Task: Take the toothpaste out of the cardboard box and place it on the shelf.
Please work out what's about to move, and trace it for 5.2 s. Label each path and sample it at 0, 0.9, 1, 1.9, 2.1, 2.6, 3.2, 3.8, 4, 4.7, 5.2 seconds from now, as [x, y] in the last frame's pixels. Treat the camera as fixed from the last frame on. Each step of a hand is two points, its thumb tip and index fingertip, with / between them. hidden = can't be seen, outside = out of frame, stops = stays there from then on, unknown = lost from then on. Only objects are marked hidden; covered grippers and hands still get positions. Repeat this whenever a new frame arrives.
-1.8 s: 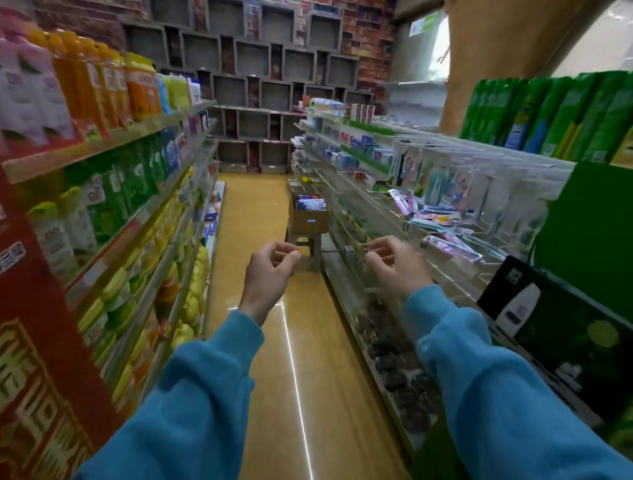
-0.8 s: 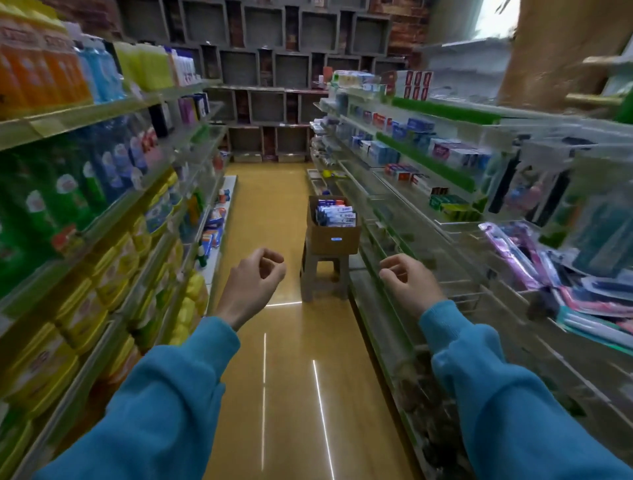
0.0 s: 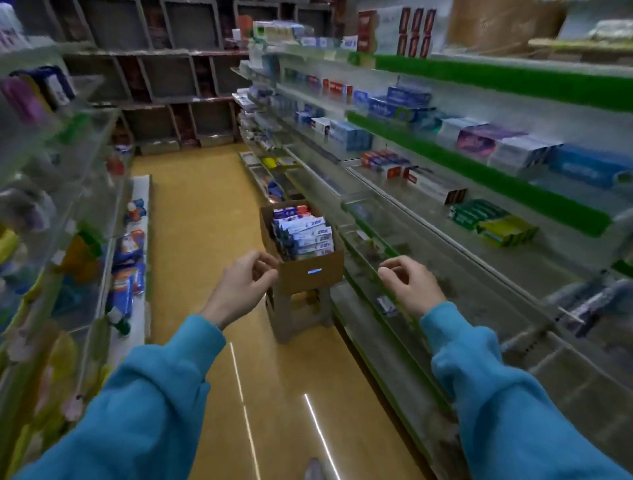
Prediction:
slim white and blue toothpaste box: hidden hidden hidden [307, 229] [307, 229] [307, 229] [307, 228] [329, 199] [337, 194] [365, 202] [382, 203]
left hand: [275, 271]/[278, 267] [257, 176]/[260, 174] [262, 172]/[265, 170] [307, 182]/[312, 182] [309, 190]/[315, 190] [313, 211]/[317, 212] [320, 216]/[319, 218] [327, 185]/[332, 190] [332, 183]/[338, 185] [353, 194]/[357, 191] [371, 196]/[376, 193]
right hand: [379, 270]/[381, 271] [312, 199]/[313, 200] [310, 198]/[312, 197] [323, 205]/[324, 208] [315, 210]/[316, 209] [294, 218]/[302, 225] [299, 223]/[307, 229] [321, 200]/[329, 198] [330, 194]/[339, 194] [367, 207]/[377, 207] [386, 211]/[398, 210]

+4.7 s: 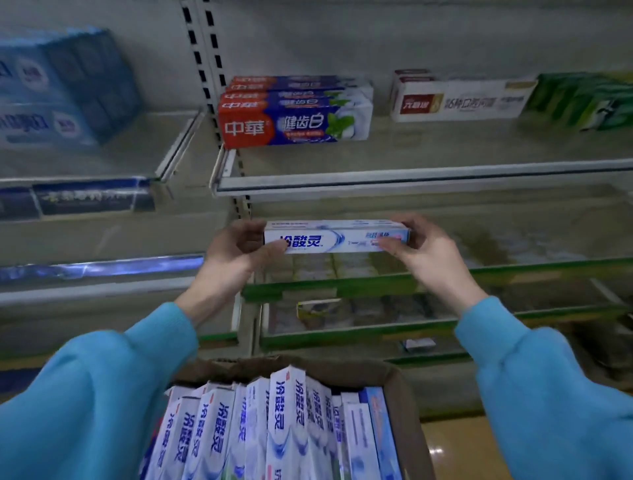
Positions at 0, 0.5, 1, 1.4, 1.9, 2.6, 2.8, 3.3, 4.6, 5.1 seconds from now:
slim white and blue toothpaste box: [336, 237] [323, 210] [314, 202] [315, 202] [314, 204] [319, 246] stops
white and blue toothpaste box: [287, 426] [287, 426] [287, 426] [287, 426] [287, 426] [287, 426] [287, 426] [287, 426] [304, 386] [323, 351]
left hand: [285, 246]/[271, 230] [282, 216]/[272, 203] [277, 203]/[270, 202] [276, 205]/[269, 202] [279, 205]/[266, 199] [259, 282]/[246, 274] [257, 319]/[243, 304] [258, 383]/[265, 365] [212, 335]/[227, 314] [224, 279]/[232, 270]
right hand: [378, 242]/[386, 223] [361, 219]/[371, 198] [350, 208]/[359, 188] [349, 210]/[356, 190] [350, 211]/[358, 190] [300, 263]/[300, 240] [280, 316]/[274, 292] [292, 416]/[276, 396] [368, 338]/[347, 325] [372, 302]/[369, 272]

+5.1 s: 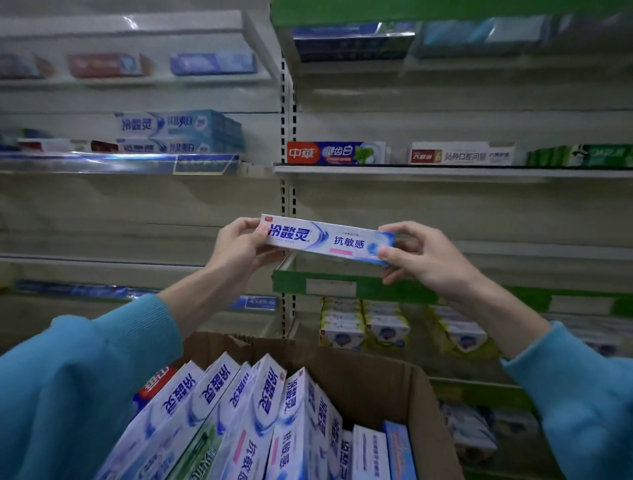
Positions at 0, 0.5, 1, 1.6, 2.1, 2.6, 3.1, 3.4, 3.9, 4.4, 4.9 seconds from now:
white and blue toothpaste box: [327, 240] [344, 206] [348, 228] stops
white and blue toothpaste box: [253, 420] [253, 420] [253, 420] [253, 420] [253, 420] [253, 420] [253, 420] [238, 465] outside outside outside
left hand: [265, 227]/[271, 228] [296, 208]/[305, 208] [310, 225]/[315, 225] [308, 227]/[308, 227] [310, 238]/[307, 231] [285, 244]/[290, 243] [263, 360]/[263, 356] [276, 384]/[255, 374] [275, 390]/[270, 374] [274, 393]/[270, 371] [252, 388]/[259, 375]
right hand: [380, 254]/[379, 235] [381, 207]/[391, 196] [385, 235]/[383, 231] [387, 235]/[386, 234] [385, 236]/[391, 231] [334, 246]/[335, 247] [276, 411]/[268, 398] [280, 378]/[278, 371] [273, 407]/[280, 394] [262, 404]/[270, 393] [247, 396]/[254, 381]

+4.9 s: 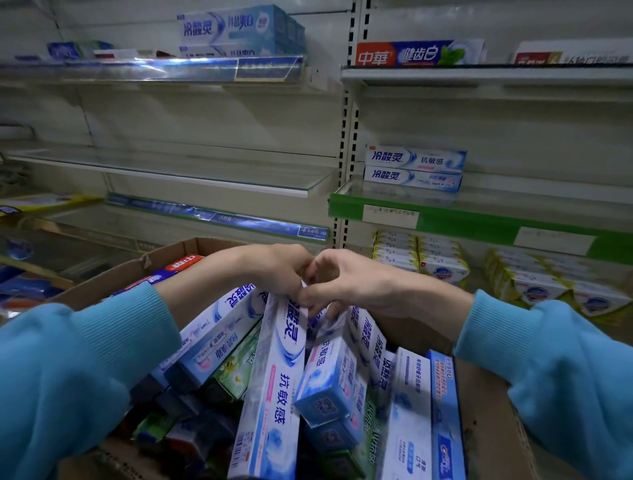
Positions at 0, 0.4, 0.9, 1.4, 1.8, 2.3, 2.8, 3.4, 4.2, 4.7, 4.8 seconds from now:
white and blue toothpaste box: [271, 386] [273, 381] [289, 245] [359, 167] [390, 152] [425, 130] [418, 173] [418, 174] [411, 173] stops
left hand: [304, 297]/[311, 288] [292, 286]/[303, 284] [294, 164]/[281, 178] [312, 124]/[311, 128] [339, 125]/[322, 135] [382, 123]/[378, 126] [372, 158]/[371, 163] [370, 163]/[370, 165] [335, 157]/[339, 149] [362, 289]/[345, 287] [363, 301]/[347, 300]
right hand: [300, 301]/[307, 290] [267, 312]/[296, 263] [288, 189]/[311, 180] [420, 175]/[428, 170] [439, 170]/[442, 171] [468, 134]/[475, 138] [453, 175]/[469, 180] [452, 182]/[464, 184] [470, 162]/[467, 170] [404, 186]/[398, 196] [390, 206]/[383, 217]

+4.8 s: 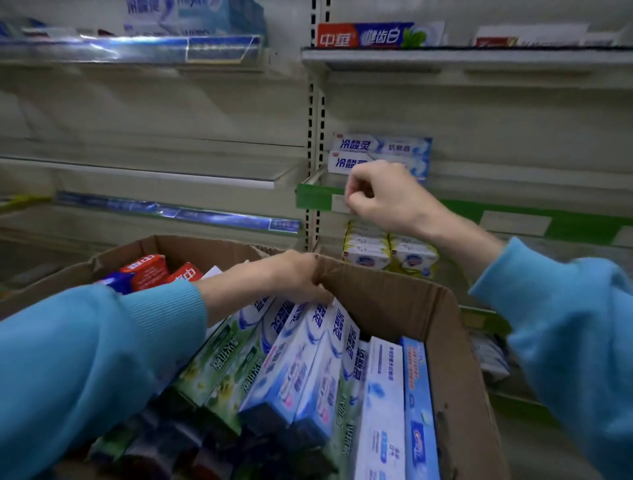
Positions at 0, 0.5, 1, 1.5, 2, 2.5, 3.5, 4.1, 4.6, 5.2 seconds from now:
white and blue toothpaste box: [288, 367] [290, 352] [318, 218] [368, 146] [381, 141] stops
white and blue toothpaste box: [322, 381] [322, 381] [322, 381] [322, 381] [322, 381] [322, 381] [322, 381] [314, 381] [296, 407] [295, 432]
left hand: [335, 293]/[317, 293] [327, 292]/[321, 282] [292, 162]/[282, 171] [317, 115]/[312, 129] [345, 131]/[346, 132] [338, 149]/[336, 143] [352, 245]/[330, 255] [341, 346]/[329, 331] [339, 367]/[327, 326] [337, 374]/[335, 332]
right hand: [357, 195]/[350, 206] [323, 250]/[318, 257] [373, 139]/[339, 181] [411, 137]/[426, 130] [423, 141]/[424, 141] [427, 150]/[433, 148] [374, 176]/[390, 191] [343, 294]/[360, 302] [338, 289]/[351, 297] [332, 311]/[342, 314]

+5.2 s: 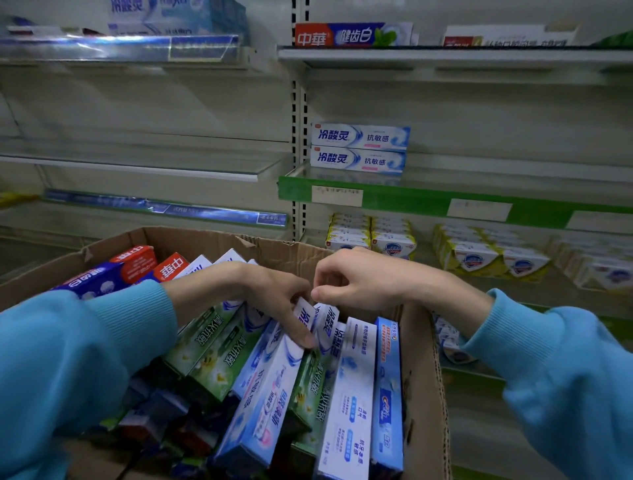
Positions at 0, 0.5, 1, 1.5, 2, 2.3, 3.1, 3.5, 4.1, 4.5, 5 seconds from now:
white and blue toothpaste box: [269, 391] [268, 392] [284, 324] [342, 127] [360, 133] [359, 146] [339, 157] stops
slim white and blue toothpaste box: [193, 301] [193, 301] [193, 301] [193, 301] [193, 301] [193, 301] [193, 301] [193, 301] [179, 316] [176, 313] [189, 255]
left hand: [313, 348]/[315, 314] [284, 357]/[310, 328] [297, 259]/[296, 255] [295, 98]/[307, 116] [321, 137]/[320, 140] [318, 145]/[316, 144] [301, 147]/[301, 144] [232, 206]/[226, 202] [235, 267]/[229, 266] [230, 265]/[229, 263] [209, 206]/[210, 201]
right hand: [308, 291]/[318, 294] [310, 290]/[318, 294] [312, 247]/[318, 275] [376, 153]/[380, 134] [396, 144]/[407, 144] [391, 160]/[407, 158] [390, 150]/[410, 150] [289, 159]/[304, 167] [242, 256]/[235, 258] [243, 248]/[234, 249] [239, 191]/[234, 213]

